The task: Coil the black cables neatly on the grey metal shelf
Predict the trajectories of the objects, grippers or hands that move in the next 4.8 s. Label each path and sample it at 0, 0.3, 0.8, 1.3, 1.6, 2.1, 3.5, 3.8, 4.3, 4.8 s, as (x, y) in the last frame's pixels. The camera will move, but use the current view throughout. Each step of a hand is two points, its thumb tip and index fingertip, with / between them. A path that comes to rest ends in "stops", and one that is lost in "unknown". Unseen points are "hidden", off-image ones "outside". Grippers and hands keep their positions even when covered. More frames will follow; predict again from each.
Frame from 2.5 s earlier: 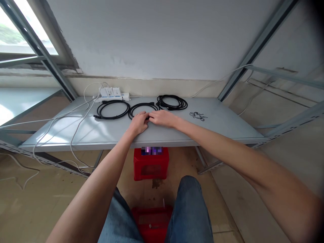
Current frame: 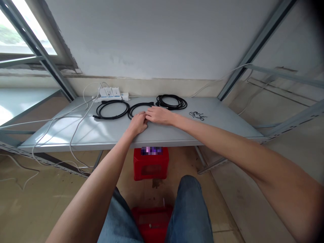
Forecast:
coiled black cable: (142, 111) (142, 111) (142, 111) (142, 110) (143, 110) (152, 117) (140, 119) (143, 118) (145, 118) (150, 118)
black twist tie: hidden hidden (151, 117) hidden hidden hidden hidden hidden (137, 107) (149, 105)
left hand: (145, 120)/(149, 119) (147, 120)/(150, 119) (147, 120)/(149, 120) (148, 119)/(149, 117) (146, 118)/(148, 118) (136, 130)/(147, 126) (151, 111)/(155, 114) (152, 113)/(161, 115) (151, 129)/(152, 129) (153, 127)/(155, 128)
right hand: (149, 116)/(149, 119) (151, 116)/(151, 118) (152, 117)/(152, 119) (167, 121)/(163, 117) (170, 120)/(166, 116) (180, 116)/(178, 111) (177, 116)/(175, 113) (177, 116)/(176, 112) (176, 117)/(174, 113) (172, 118)/(169, 114)

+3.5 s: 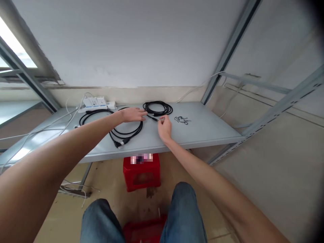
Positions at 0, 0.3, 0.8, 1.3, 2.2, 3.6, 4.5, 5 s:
coiled black cable: (127, 127) (128, 126) (130, 126) (135, 125) stops
black twist tie: hidden hidden (120, 116) (133, 114) stops
left hand: (137, 118)/(141, 121) (137, 121)/(146, 122) (136, 136)/(138, 136) (138, 135)/(141, 135) (143, 132)/(141, 134) stops
right hand: (161, 122)/(160, 119) (162, 122)/(161, 119) (161, 123)/(159, 120) (157, 124)/(153, 121) (174, 117)/(176, 119) unknown

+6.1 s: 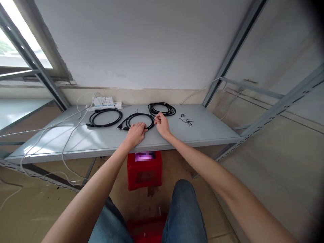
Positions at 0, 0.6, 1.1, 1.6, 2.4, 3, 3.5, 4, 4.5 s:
left hand: (147, 129)/(146, 130) (146, 128)/(146, 128) (147, 129)/(145, 128) (146, 129)/(145, 128) (146, 130)/(145, 129) (146, 130)/(145, 129) (148, 129)/(144, 129) (139, 130)/(140, 130) (143, 129)/(142, 126)
right hand: (156, 118)/(156, 120) (151, 121)/(150, 123) (153, 122)/(151, 121) (155, 126)/(152, 120) (155, 125)/(153, 118) (155, 123)/(153, 117) (154, 122)/(152, 118) (150, 124)/(147, 123) (147, 126)/(144, 126)

